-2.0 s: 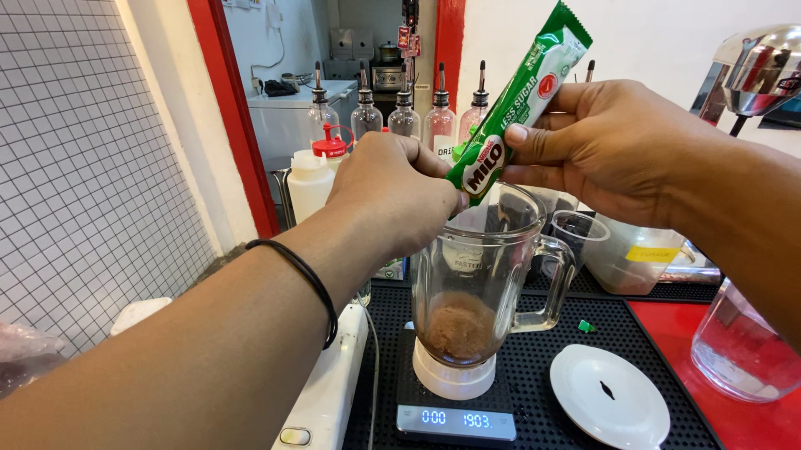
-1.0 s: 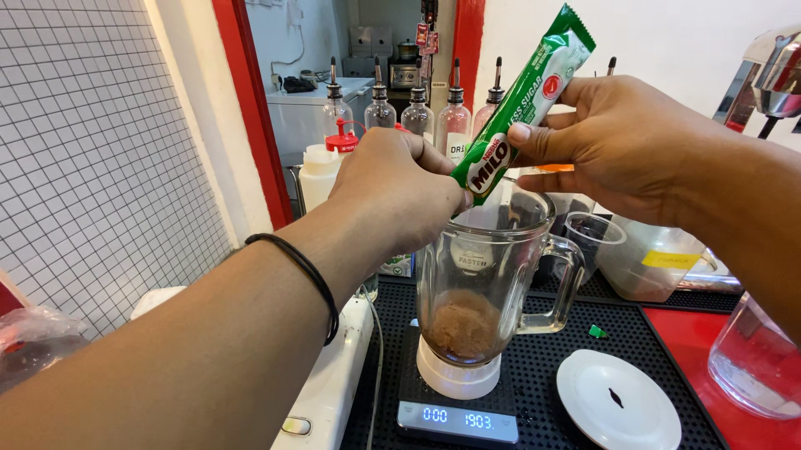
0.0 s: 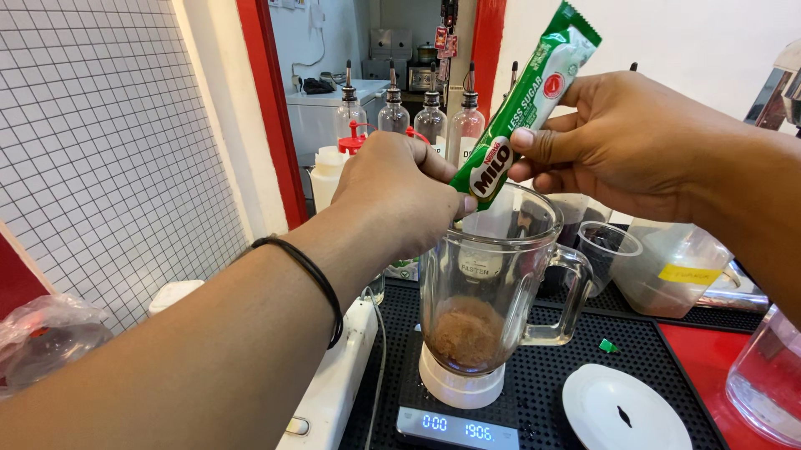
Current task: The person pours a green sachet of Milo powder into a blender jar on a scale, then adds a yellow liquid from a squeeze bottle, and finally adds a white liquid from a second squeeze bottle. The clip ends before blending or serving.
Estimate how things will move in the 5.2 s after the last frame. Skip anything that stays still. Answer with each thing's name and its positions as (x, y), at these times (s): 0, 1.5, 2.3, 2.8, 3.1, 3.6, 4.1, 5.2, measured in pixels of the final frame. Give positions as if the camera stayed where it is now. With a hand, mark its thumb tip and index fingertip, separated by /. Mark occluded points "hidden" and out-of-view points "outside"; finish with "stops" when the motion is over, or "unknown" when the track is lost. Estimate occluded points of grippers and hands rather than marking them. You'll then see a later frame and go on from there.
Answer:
green Milo sachet: (526, 109) (537, 123) (540, 125) (537, 123) (535, 125) (534, 130) (536, 138) (539, 129)
left hand: (479, 209)/(455, 195) (482, 211)/(458, 202) (483, 196)/(467, 198) (488, 184)/(468, 190) (486, 189)/(467, 194) (491, 193)/(480, 192) (497, 196)/(485, 198) (490, 187)/(476, 185)
right hand: (514, 127)/(501, 136) (528, 143)/(524, 162) (536, 135)/(525, 157) (539, 136)/(525, 159) (529, 137)/(511, 167) (512, 125)/(517, 158) (519, 132)/(520, 149) (530, 150)/(519, 170)

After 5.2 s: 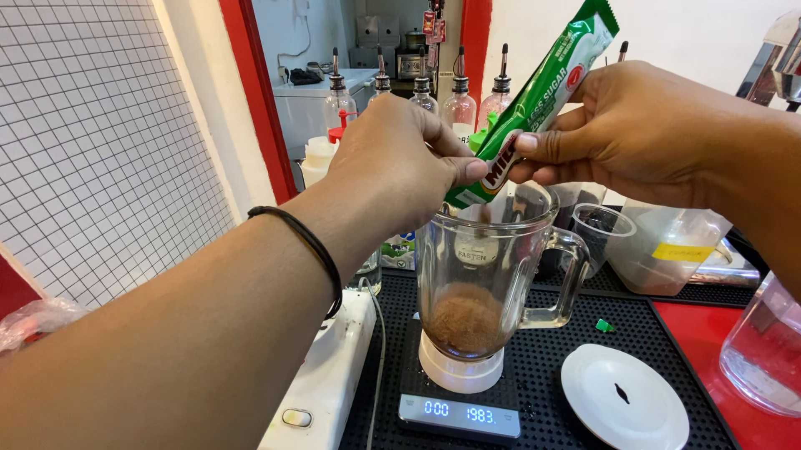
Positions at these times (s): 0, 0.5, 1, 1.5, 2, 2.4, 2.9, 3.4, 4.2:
green Milo sachet: (531, 110) (531, 107) (526, 110) (532, 110) (543, 115) (548, 119) (549, 122) (547, 129) (555, 124)
left hand: (483, 171)/(469, 170) (480, 169)/(466, 168) (480, 169)/(464, 172) (485, 172)/(470, 162) (514, 169)/(500, 158) (513, 174)/(500, 167) (511, 180)/(500, 171) (519, 185)/(499, 173) (524, 175)/(500, 151)
right hand: (522, 133)/(512, 153) (515, 136)/(509, 154) (531, 113)/(521, 126) (528, 119)/(518, 122) (531, 126)/(518, 128) (527, 137)/(514, 122) (526, 140)/(517, 131) (535, 137)/(518, 129) (543, 131)/(530, 125)

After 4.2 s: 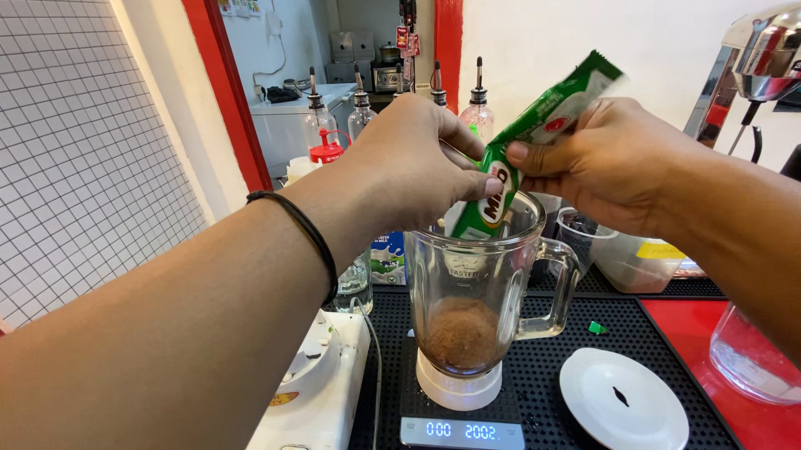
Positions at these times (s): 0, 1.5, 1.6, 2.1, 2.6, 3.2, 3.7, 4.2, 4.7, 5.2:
green Milo sachet: (526, 138) (514, 142) (511, 142) (504, 142) (509, 140) (498, 128) (484, 127) (476, 146) (494, 131) (485, 142)
left hand: (500, 189)/(475, 166) (489, 196)/(487, 185) (482, 207)/(462, 188) (483, 187)/(487, 173) (484, 195)/(477, 179) (507, 164)/(501, 158) (505, 152)/(479, 150) (496, 141)/(482, 137) (510, 171)/(506, 149) (494, 167)/(489, 160)
right hand: (515, 145)/(502, 138) (515, 119)/(510, 114) (522, 116)/(513, 112) (509, 120)/(511, 113) (506, 115)/(505, 117) (526, 82)/(504, 72) (602, 61)/(550, 28) (541, 54)/(520, 72) (543, 57)/(537, 75) (547, 60)/(536, 75)

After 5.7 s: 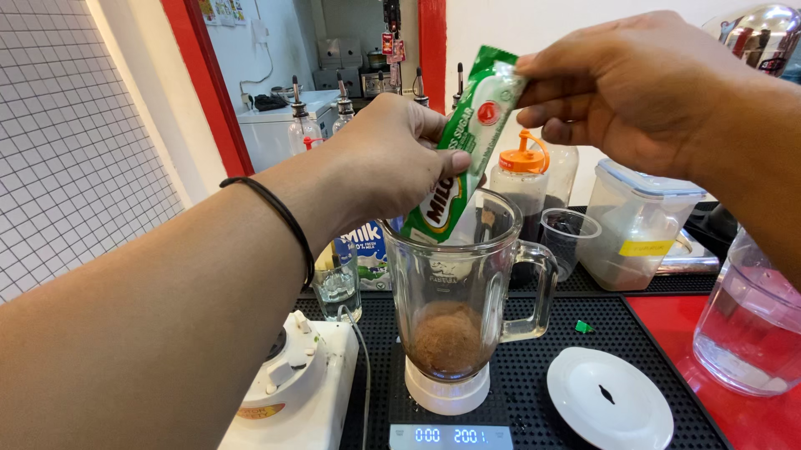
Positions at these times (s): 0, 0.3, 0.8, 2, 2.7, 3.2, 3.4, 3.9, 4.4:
green Milo sachet: (464, 144) (482, 137) (505, 123) (496, 142) (529, 121) (539, 113) (537, 116) (487, 130) (456, 123)
left hand: (474, 161)/(471, 157) (479, 146)/(462, 144) (466, 126)/(459, 116) (453, 133)/(457, 126) (478, 128)/(477, 125) (483, 124)/(482, 129) (483, 130)/(487, 132) (474, 154)/(467, 121) (445, 152)/(437, 143)
right hand: (535, 57)/(521, 78) (567, 62)/(553, 81) (620, 95)/(599, 103) (615, 127)/(590, 141) (662, 95)/(640, 103) (678, 72)/(645, 85) (674, 70)/(651, 79) (552, 20)/(531, 47) (506, 88)/(472, 129)

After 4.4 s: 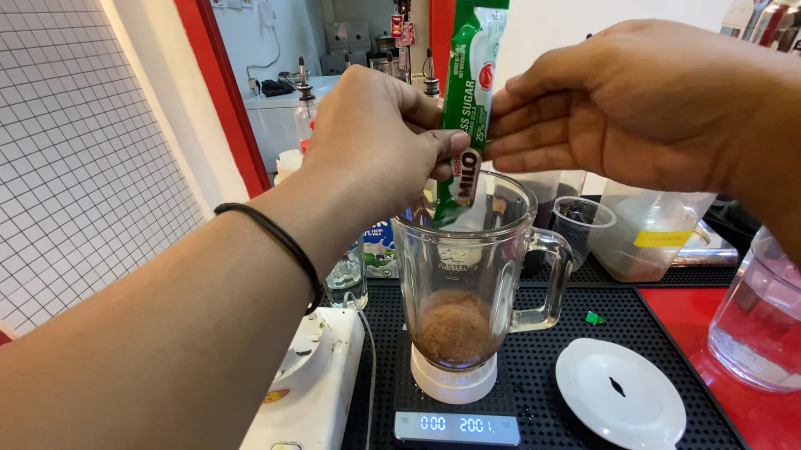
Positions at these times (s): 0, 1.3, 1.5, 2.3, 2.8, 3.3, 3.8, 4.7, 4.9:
green Milo sachet: (468, 110) (490, 120) (499, 118) (481, 116) (471, 134) (479, 127) (470, 149) (516, 132) (524, 126)
left hand: (457, 140)/(448, 131) (471, 175)/(461, 153) (472, 192)/(464, 171) (465, 190)/(446, 149) (462, 194)/(457, 159) (462, 201)/(445, 160) (445, 209)/(447, 167) (481, 193)/(488, 164) (505, 187)/(519, 154)
right hand: (521, 73)/(484, 117) (491, 149)/(479, 142) (491, 153)/(485, 138) (468, 130)/(462, 121) (468, 134)/(451, 131) (475, 131)/(460, 115) (467, 157)/(467, 112) (501, 132)/(493, 133) (519, 126)/(501, 116)

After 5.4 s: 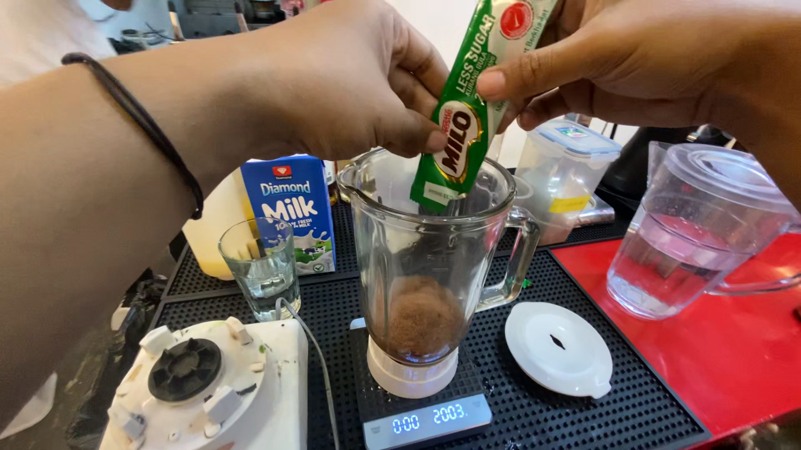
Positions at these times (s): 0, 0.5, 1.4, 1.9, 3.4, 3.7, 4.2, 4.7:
green Milo sachet: (482, 85) (471, 99) (458, 105) (446, 111) (59, 298) (112, 351) stops
white-capped squeeze bottle of pale yellow liquid: (218, 225) (218, 225) (218, 225) (218, 225) (218, 225) (218, 225) (149, 196) (238, 143)
left hand: (451, 150)/(466, 116) (443, 147)/(432, 121) (428, 162)/(422, 141) (434, 170)/(407, 149) (186, 188)/(147, 168) (193, 202)/(140, 174) (210, 194)/(170, 169) unknown
right hand: (500, 83)/(485, 75) (513, 78)/(498, 79) (474, 121)/(465, 106) (459, 104)/(463, 110) (746, 87)/(714, 73) (719, 121)/(694, 109) (662, 134)/(641, 127) outside/(380, 7)

